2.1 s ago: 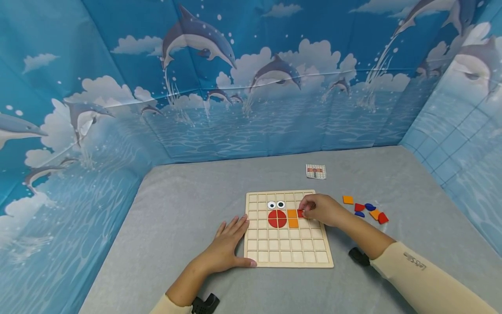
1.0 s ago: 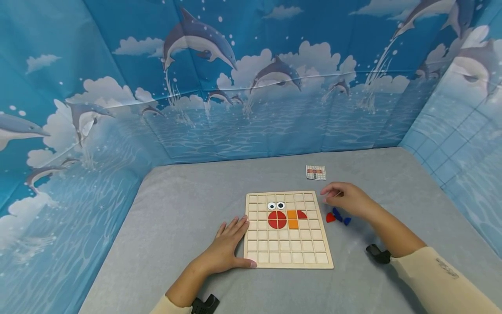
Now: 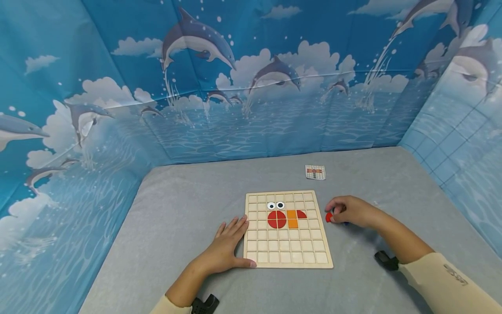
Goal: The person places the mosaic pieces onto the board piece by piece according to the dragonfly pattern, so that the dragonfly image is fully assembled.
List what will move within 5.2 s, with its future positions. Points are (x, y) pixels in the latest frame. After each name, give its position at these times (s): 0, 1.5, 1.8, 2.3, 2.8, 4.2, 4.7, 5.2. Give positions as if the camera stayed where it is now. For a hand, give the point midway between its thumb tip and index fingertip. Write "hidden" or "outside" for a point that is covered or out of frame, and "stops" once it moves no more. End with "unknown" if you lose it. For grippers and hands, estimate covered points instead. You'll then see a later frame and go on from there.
red quarter-circle tile: (329, 217) (321, 211) (316, 212) (308, 216) (303, 222) stops
right hand: (335, 216) (330, 210) (324, 211) (317, 215) (312, 220) (310, 221) (323, 203) (341, 189)

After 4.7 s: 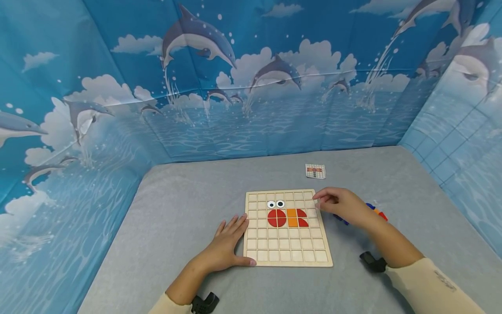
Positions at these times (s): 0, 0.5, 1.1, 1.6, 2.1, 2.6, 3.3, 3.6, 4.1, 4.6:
orange square tile: (347, 199) (347, 199) (347, 199) (347, 200) (347, 200) (347, 202) (347, 202) (344, 200) (328, 197) (308, 199)
right hand: (323, 202) (342, 188) (353, 191) (356, 197) (355, 201) (355, 202) (356, 203) (353, 201) (337, 199) (317, 200)

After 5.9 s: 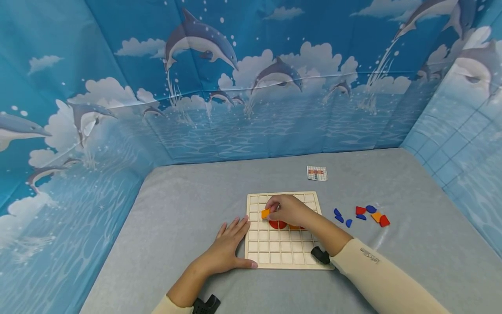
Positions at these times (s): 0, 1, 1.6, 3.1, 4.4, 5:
right hand: (274, 214) (272, 217) (272, 216) (330, 190) (385, 214) (383, 215)

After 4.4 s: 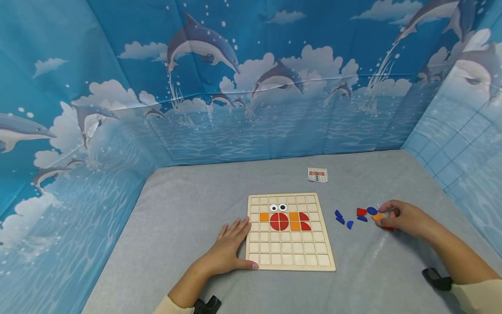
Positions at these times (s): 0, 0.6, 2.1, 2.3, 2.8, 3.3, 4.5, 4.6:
orange square tile: (378, 217) (377, 216) (311, 208) (302, 209) (285, 207) (277, 209) (265, 224) (265, 225)
right hand: (386, 216) (384, 217) (319, 209) (310, 211) (294, 207) (284, 207) (273, 223) (273, 223)

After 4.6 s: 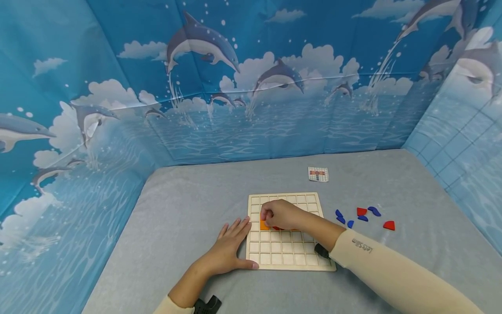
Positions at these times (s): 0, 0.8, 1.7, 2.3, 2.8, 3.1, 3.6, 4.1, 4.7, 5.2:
red quarter-circle tile: (362, 211) (362, 211) hidden hidden hidden hidden hidden (361, 211) (362, 209) (341, 202)
right hand: (273, 223) (272, 222) (306, 201) (331, 200) (342, 208) (345, 210) (355, 210) (367, 210) (366, 210) (347, 203)

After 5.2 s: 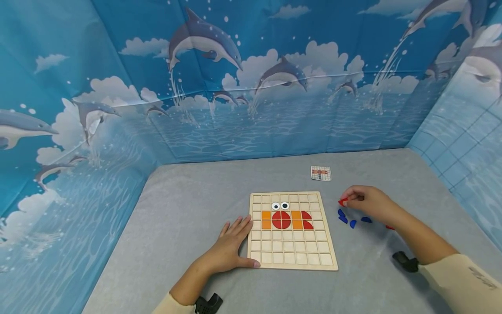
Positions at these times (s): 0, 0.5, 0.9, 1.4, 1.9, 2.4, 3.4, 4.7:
red quarter-circle tile: (344, 201) (323, 202) (307, 200) (287, 204) (265, 209) (257, 213) stops
right hand: (349, 203) (329, 200) (315, 201) (295, 203) (275, 207) (266, 211) (265, 216) (314, 202)

